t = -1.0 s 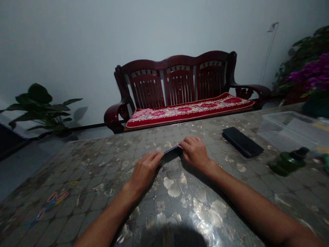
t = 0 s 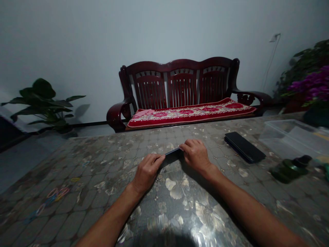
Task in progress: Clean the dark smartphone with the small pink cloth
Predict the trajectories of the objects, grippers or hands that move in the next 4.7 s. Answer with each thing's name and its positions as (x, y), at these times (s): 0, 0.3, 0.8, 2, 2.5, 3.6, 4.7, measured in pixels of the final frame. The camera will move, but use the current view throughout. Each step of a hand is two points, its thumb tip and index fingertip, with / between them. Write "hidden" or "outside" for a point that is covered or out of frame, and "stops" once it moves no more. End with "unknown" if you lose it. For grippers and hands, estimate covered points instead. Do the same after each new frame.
dark blue smartphone: (172, 156) (170, 157) (171, 156) (175, 155) (182, 149) (178, 149) (176, 151)
small pink cloth: (181, 148) (179, 149) (176, 151) (187, 144) (188, 145) (185, 140) (183, 138)
left hand: (160, 162)/(165, 158) (161, 162)/(166, 158) (161, 162)/(166, 158) (165, 156)/(169, 153) (176, 150)/(177, 150) (172, 150)/(173, 149) (170, 151)/(171, 142)
right hand: (182, 150)/(179, 149) (176, 155)/(173, 154) (178, 154)/(175, 153) (189, 146)/(185, 146) (190, 145)/(185, 145) (189, 144)/(183, 141) (186, 140)/(180, 138)

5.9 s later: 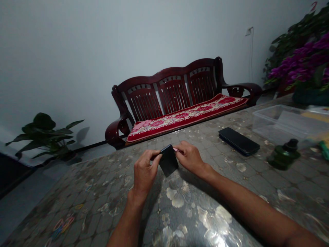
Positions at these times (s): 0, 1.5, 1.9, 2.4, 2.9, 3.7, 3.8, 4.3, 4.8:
dark blue smartphone: (168, 161) (170, 165) (179, 174) (181, 175) stops
small pink cloth: (176, 150) (181, 148) (178, 155) (178, 161) (179, 162) (176, 160) stops
left hand: (160, 155)/(161, 155) (160, 150)/(157, 151) (171, 154)/(166, 157) (171, 158)/(169, 160) (171, 159)/(170, 160) (185, 195)/(181, 178) (183, 195)/(180, 179) (186, 195)/(180, 178) (183, 195)/(179, 180)
right hand: (178, 151)/(171, 150) (180, 149)/(176, 148) (179, 155)/(176, 156) (180, 162)/(179, 164) (181, 163)/(180, 166) (177, 160)/(175, 162) (178, 162)/(175, 164) (176, 158)/(174, 160) (179, 160)/(176, 163)

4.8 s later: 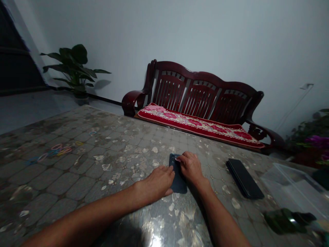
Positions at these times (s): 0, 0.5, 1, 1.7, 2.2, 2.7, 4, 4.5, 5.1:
right hand: (182, 161)/(177, 161) (178, 157)/(174, 158) (176, 158)/(172, 158) (180, 158)/(176, 158) (180, 156)/(177, 155) (176, 155)/(173, 155) (179, 163)/(174, 163) (184, 156)/(181, 156) (184, 157)/(181, 158)

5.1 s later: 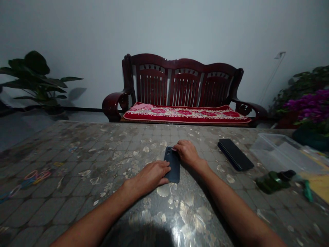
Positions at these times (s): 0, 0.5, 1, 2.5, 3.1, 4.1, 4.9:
small pink cloth: (174, 149) (177, 149) (176, 151) (173, 156) (173, 156) (167, 156) (170, 156)
right hand: (176, 149)/(174, 151) (178, 149)/(177, 150) (177, 151)/(176, 152) (175, 155)/(172, 157) (176, 155)/(173, 157) (170, 157)/(168, 159) (174, 156)/(170, 158)

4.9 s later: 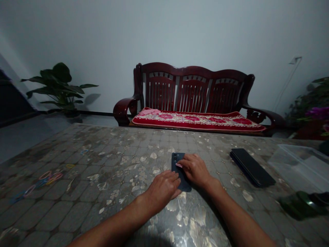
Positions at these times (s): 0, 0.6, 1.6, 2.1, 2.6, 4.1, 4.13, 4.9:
dark blue smartphone: (181, 174) (181, 172) (181, 173) (181, 172) (181, 173) (174, 177) stops
small pink cloth: (179, 165) (184, 161) (182, 167) (187, 164) (192, 159) (182, 165) (181, 165) (180, 159)
left hand: (179, 191)/(179, 186) (179, 192)/(179, 185) (180, 191)/(179, 186) (175, 165)/(177, 164) (170, 179)/(187, 161) (163, 202)/(172, 182) (163, 202)/(172, 183) (170, 204)/(172, 184)
right hand: (183, 165)/(178, 167) (187, 162)/(183, 163) (186, 168)/(181, 170) (189, 165)/(185, 167) (190, 159)/(188, 160) (184, 166)/(183, 167) (184, 166)/(183, 167) (182, 160)/(181, 162)

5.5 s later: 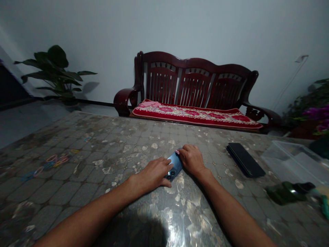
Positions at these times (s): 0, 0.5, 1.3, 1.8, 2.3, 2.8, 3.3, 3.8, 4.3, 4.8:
small pink cloth: (177, 152) (175, 156) (178, 158) (183, 160) (182, 161) (184, 159) (184, 158) (186, 156) (182, 164) (182, 164)
right hand: (178, 153)/(178, 154) (178, 157)/(175, 157) (181, 160)/(178, 161) (184, 164)/(182, 164) (184, 167)/(181, 166) (185, 164)/(182, 162) (187, 164)/(181, 163) (186, 164)/(181, 161) (184, 171)/(178, 169) (183, 172)/(178, 170)

